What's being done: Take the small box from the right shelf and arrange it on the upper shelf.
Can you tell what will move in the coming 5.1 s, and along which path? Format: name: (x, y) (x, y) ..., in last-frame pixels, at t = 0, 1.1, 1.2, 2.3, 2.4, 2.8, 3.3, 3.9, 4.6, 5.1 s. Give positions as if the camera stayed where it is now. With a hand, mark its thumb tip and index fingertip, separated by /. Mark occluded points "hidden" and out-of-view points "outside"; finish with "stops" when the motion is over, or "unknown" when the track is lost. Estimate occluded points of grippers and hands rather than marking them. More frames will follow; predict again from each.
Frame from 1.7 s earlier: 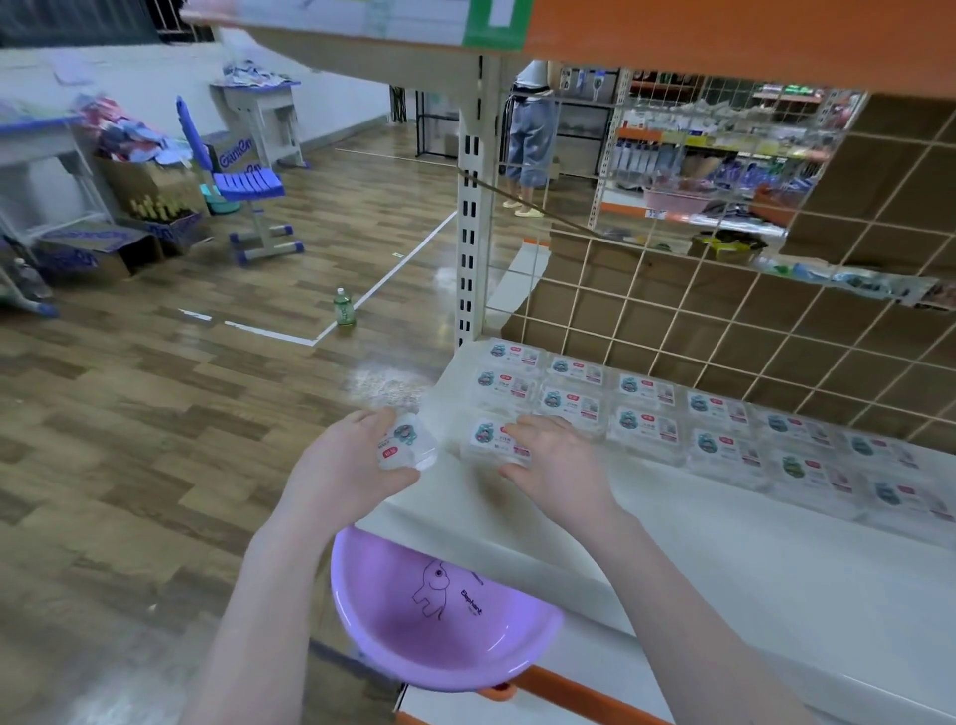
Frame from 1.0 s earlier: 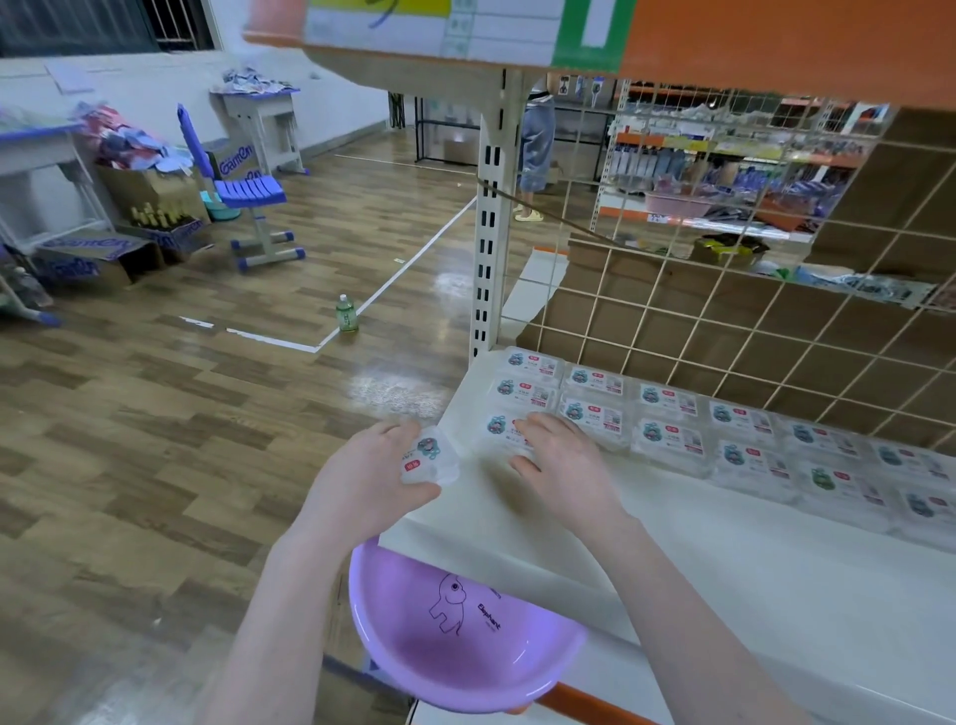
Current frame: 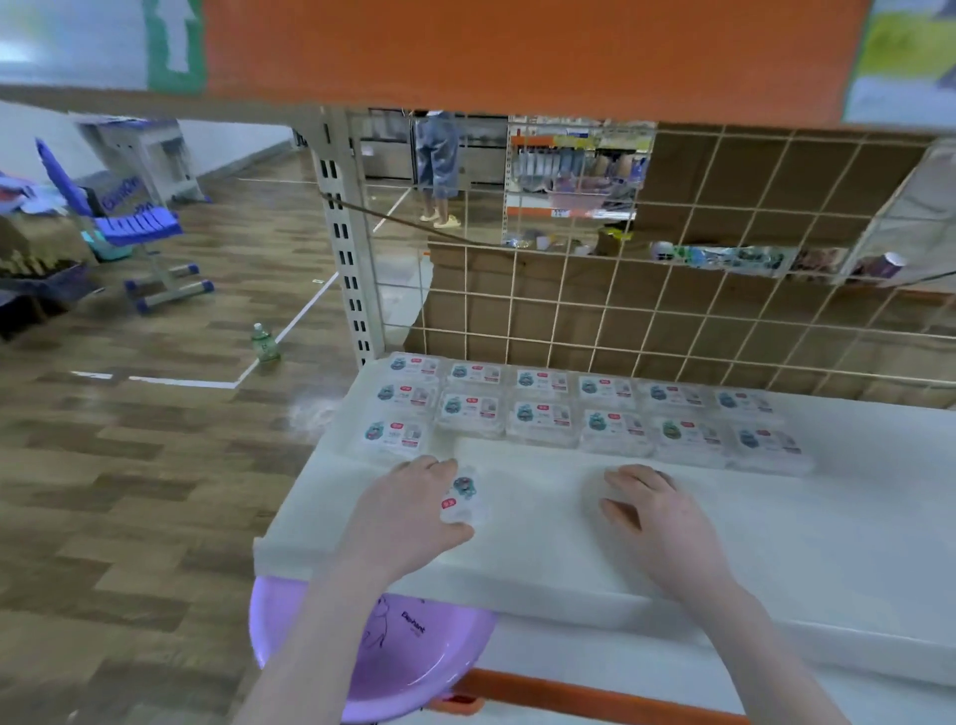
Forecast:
small clear plastic box: (457, 495) (483, 500) (482, 496) (479, 475) (474, 466) (471, 454) (471, 449) (462, 445) hidden hidden
left hand: (473, 513)/(456, 456) (478, 536)/(513, 455) (497, 530)/(501, 445) (501, 487)/(490, 427) (495, 505)/(476, 449) (485, 492)/(458, 449) (477, 476)/(460, 434) (506, 493)/(491, 440) (919, 652)/(878, 550) outside
right hand: (607, 504)/(609, 484) (610, 502)/(607, 478) (607, 499)/(605, 472) (611, 509)/(611, 489) (611, 511)/(610, 490) (612, 520)/(613, 500) (609, 497)/(603, 478) (692, 555)/(705, 536) outside outside

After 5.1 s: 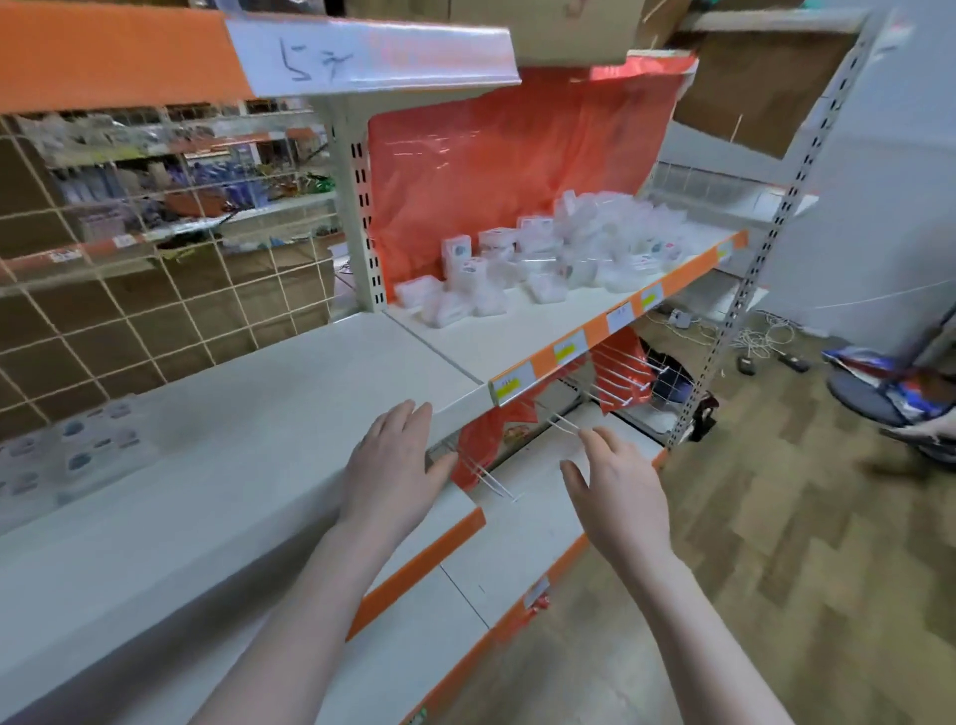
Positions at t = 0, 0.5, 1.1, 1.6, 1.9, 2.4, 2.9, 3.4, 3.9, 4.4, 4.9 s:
small clear plastic box: (547, 287) (547, 287) (547, 287) (544, 286) (551, 297) (550, 296) (553, 299) (552, 301) (548, 304) (501, 366) (378, 488)
small clear plastic box: (487, 299) (487, 299) (487, 299) (490, 300) (503, 312) (504, 319) (503, 328) (500, 328) (490, 336) (433, 411) (284, 606)
left hand: (453, 442)/(427, 395) (504, 330)/(480, 302) (512, 293)/(487, 276) (524, 301)/(494, 281) (539, 316)/(513, 298) (529, 305)/(494, 288) (521, 321)/(493, 301) (523, 324)/(497, 317) (518, 332)/(482, 300) (472, 410)/(420, 365) (331, 625)/(272, 576)
right hand: (569, 460)/(580, 441) (589, 344)/(593, 335) (554, 290)/(556, 284) (553, 293)/(552, 287) (565, 316)/(561, 299) (547, 298)/(551, 287) (564, 306)/(562, 295) (563, 304)/(559, 292) (560, 299)/(546, 288) (511, 355)/(502, 349) (396, 487)/(367, 459)

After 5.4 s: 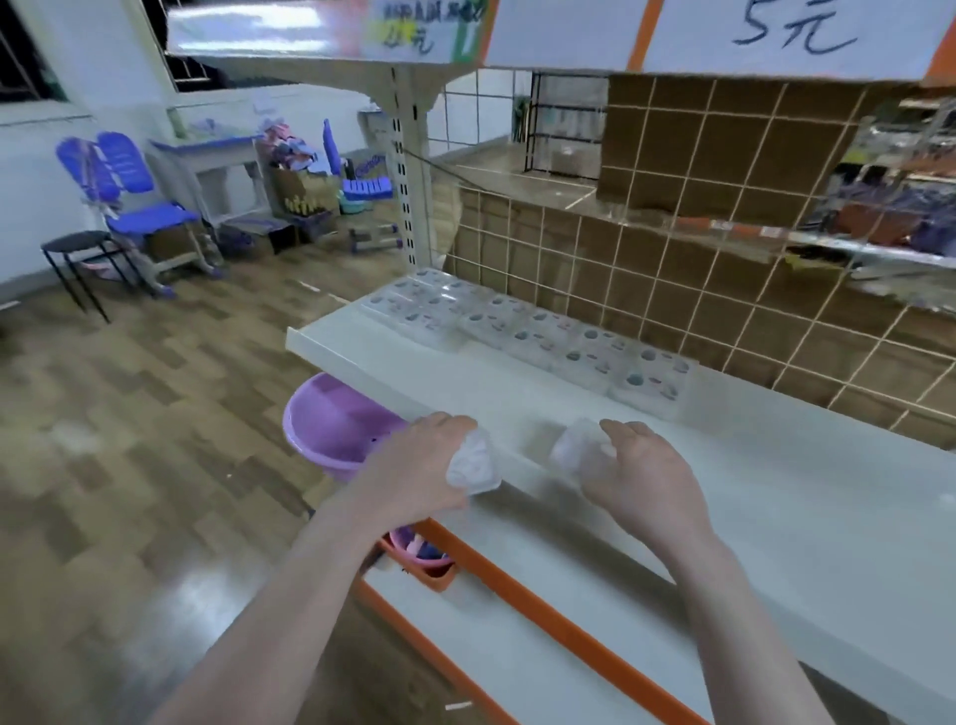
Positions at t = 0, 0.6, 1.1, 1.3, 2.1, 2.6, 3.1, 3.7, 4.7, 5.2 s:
small clear plastic box: (583, 451) (471, 371) (454, 367) (453, 365) (455, 346) (490, 394) (481, 386) (483, 391) (462, 360) (464, 342)
small clear plastic box: (471, 460) (389, 359) (374, 342) (376, 342) (381, 339) (393, 344) (391, 349) (385, 352) (372, 343) (366, 344)
left hand: (470, 489)/(477, 416) (380, 377)/(400, 326) (362, 360)/(394, 318) (362, 358)/(392, 323) (368, 353)/(398, 313) (385, 364)/(415, 325) (381, 366)/(410, 327) (376, 370)/(405, 325) (362, 362)/(391, 323) (353, 360)/(387, 320)
right hand: (588, 459)/(597, 417) (468, 376)/(486, 354) (445, 368)/(474, 353) (437, 369)/(470, 354) (442, 349)/(470, 315) (478, 419)/(514, 379) (494, 414)/(484, 349) (486, 412)/(476, 359) (448, 365)/(477, 338) (453, 344)/(475, 330)

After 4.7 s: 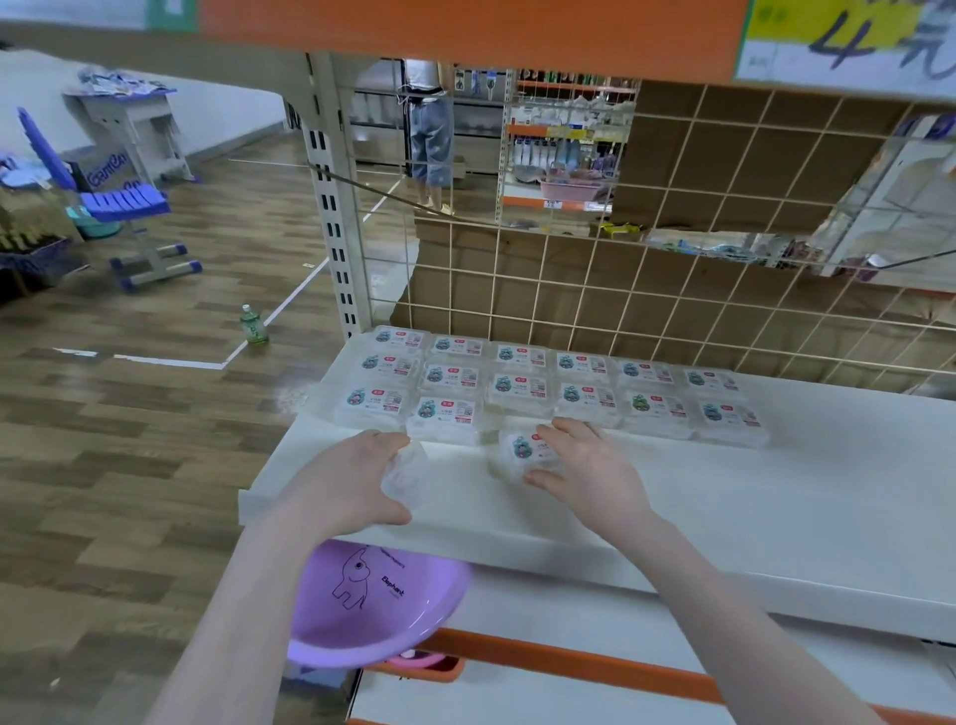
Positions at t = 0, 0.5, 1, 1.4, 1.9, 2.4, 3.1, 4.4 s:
small clear plastic box: (532, 453) (512, 425) stops
small clear plastic box: (403, 474) (395, 479) (433, 485) (562, 494) (649, 506) (654, 491) (638, 487) (628, 487)
left hand: (408, 511)/(411, 433) (393, 513)/(406, 431) (430, 517)/(450, 433) (564, 530)/(569, 441) (650, 536)/(646, 455) (650, 504)/(661, 480) (648, 467)/(639, 422) (648, 485)/(617, 429)
right hand: (522, 469)/(534, 418) (504, 434)/(517, 405) (560, 456)/(576, 425) (680, 483)/(680, 453) (731, 500)/(730, 479) (730, 496)/(725, 470) (730, 498)/(727, 476) (734, 491)/(727, 468)

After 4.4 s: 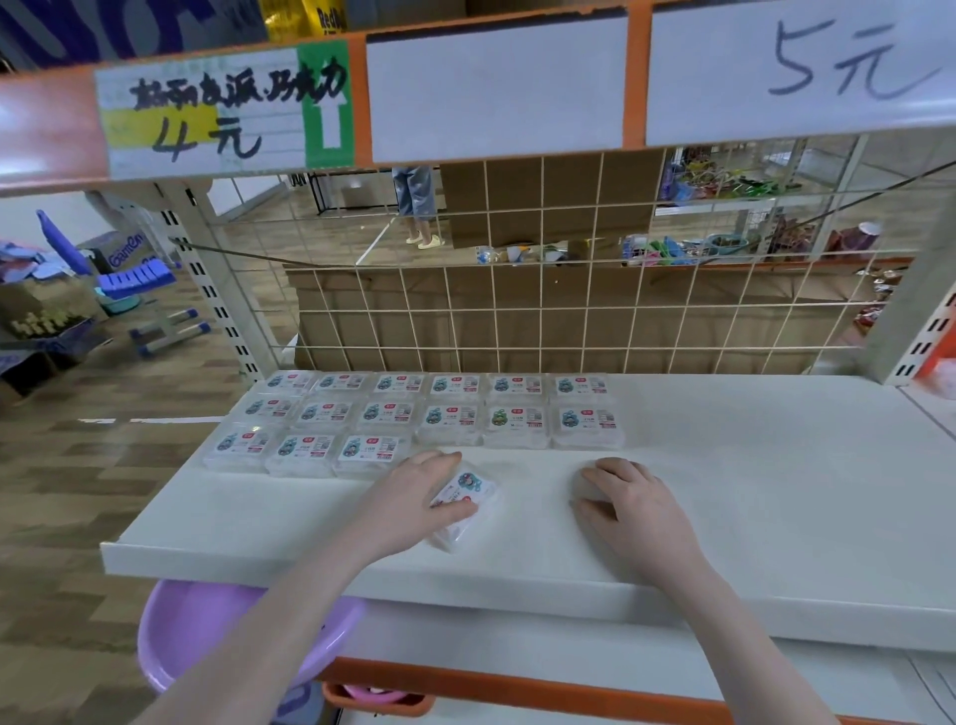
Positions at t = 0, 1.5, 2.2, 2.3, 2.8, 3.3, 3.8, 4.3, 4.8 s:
small clear plastic box: (462, 504) (471, 506) (447, 456) (448, 455) (445, 458) (496, 467) hidden hidden hidden
left hand: (477, 500)/(463, 446) (485, 533)/(495, 459) (473, 468)/(450, 430) (473, 469)/(448, 434) (474, 461)/(448, 425) (604, 506)/(590, 447) outside/(945, 502) outside outside
right hand: (579, 497)/(581, 473) (581, 500)/(583, 477) (581, 488)/(577, 467) (582, 490)/(577, 471) (623, 497)/(623, 483) (791, 624)/(835, 613) outside outside outside

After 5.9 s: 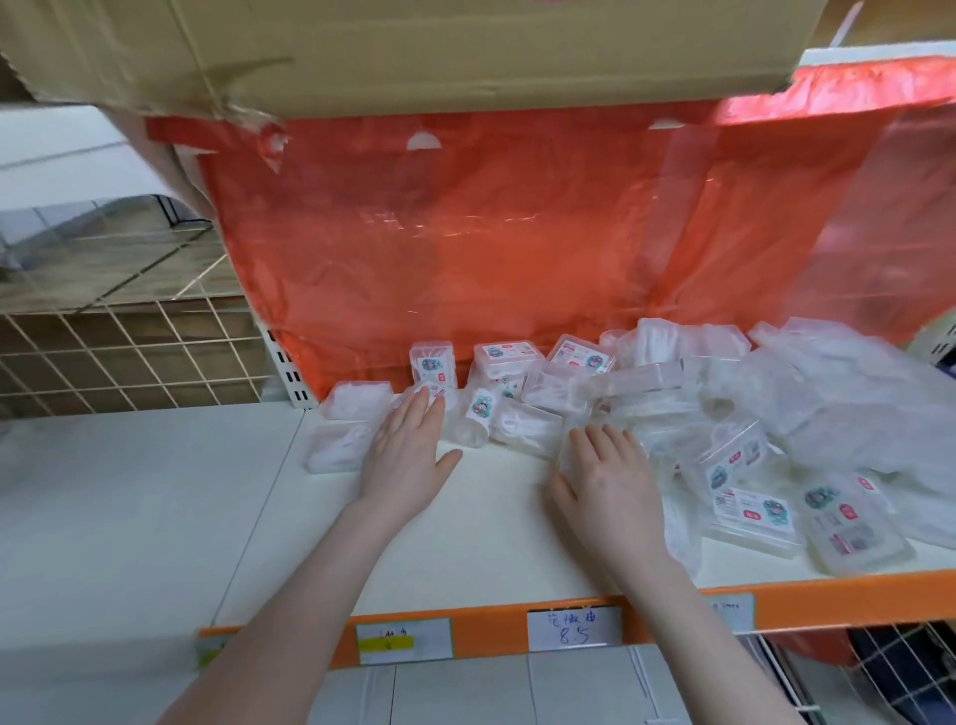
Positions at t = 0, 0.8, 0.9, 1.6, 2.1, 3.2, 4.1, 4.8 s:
small clear plastic box: (423, 404) (423, 408) (425, 407) (409, 465) (385, 502) (376, 524) (92, 620) outside
small clear plastic box: (574, 451) (566, 463) (563, 464) (532, 495) (498, 509) (474, 522) (204, 591) outside
left hand: (458, 440)/(438, 385) (428, 436)/(430, 393) (432, 430)/(431, 391) (408, 488)/(402, 436) (377, 527)/(375, 471) (370, 549)/(368, 488) (32, 678)/(54, 580) outside
right hand: (564, 474)/(582, 461) (571, 502)/(578, 469) (568, 500)/(575, 468) (563, 521)/(549, 488) (539, 487)/(513, 478) (473, 540)/(481, 495) (197, 620)/(214, 552) outside

